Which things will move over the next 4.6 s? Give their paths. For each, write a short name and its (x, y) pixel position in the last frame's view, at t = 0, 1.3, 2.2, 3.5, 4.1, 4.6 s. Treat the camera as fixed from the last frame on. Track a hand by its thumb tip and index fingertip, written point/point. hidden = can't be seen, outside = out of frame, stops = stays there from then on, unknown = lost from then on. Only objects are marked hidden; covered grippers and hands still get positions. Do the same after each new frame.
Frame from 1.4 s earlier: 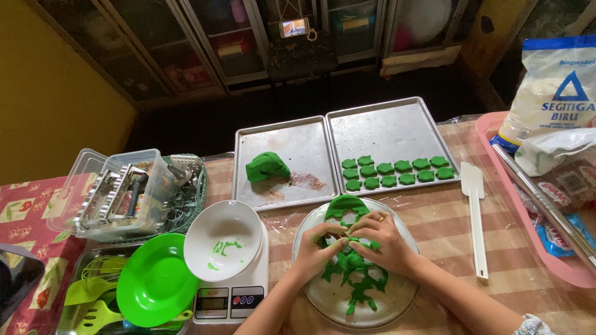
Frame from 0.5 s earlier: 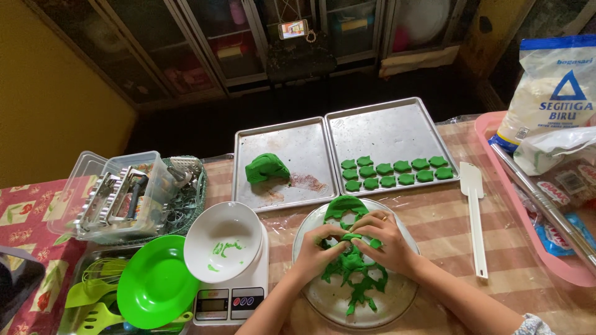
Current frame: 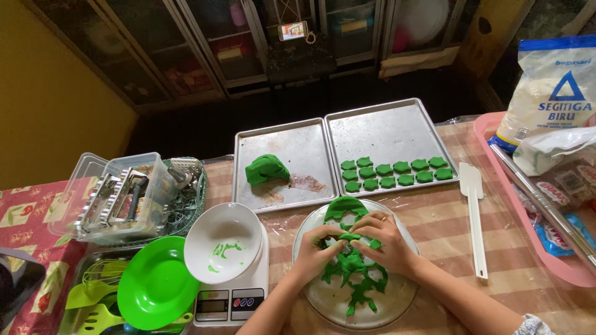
right hand: (351, 242)/(352, 237) (350, 244)/(350, 242) (346, 250)/(346, 241) (346, 254)/(350, 246) (345, 260)/(349, 249) (346, 267)/(352, 260)

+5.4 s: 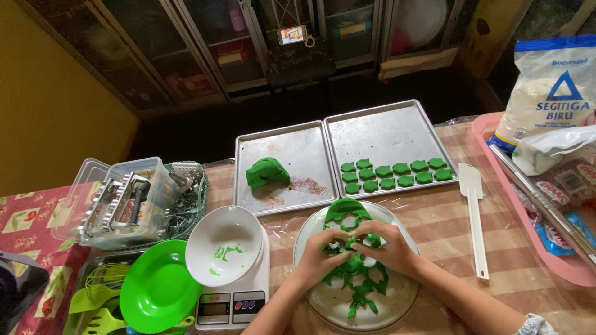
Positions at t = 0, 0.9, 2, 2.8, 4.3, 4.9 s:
left hand: (353, 254)/(350, 239) (347, 244)/(345, 226) (349, 244)/(347, 230) (347, 242)/(347, 235) (346, 242)/(345, 232) (346, 241)/(343, 231)

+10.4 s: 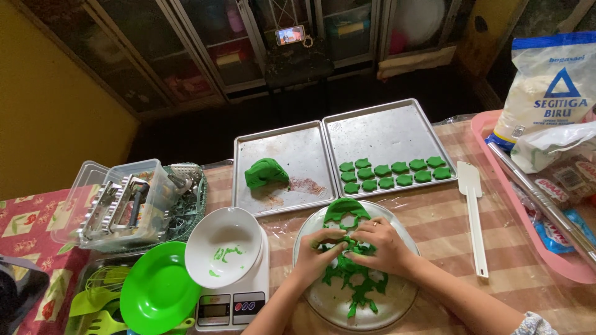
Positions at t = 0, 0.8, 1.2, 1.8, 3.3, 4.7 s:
right hand: (346, 254)/(350, 239) (348, 251)/(350, 239) (346, 254)/(349, 239) (347, 252)/(348, 238) (352, 247)/(351, 241) (354, 244)/(355, 234)

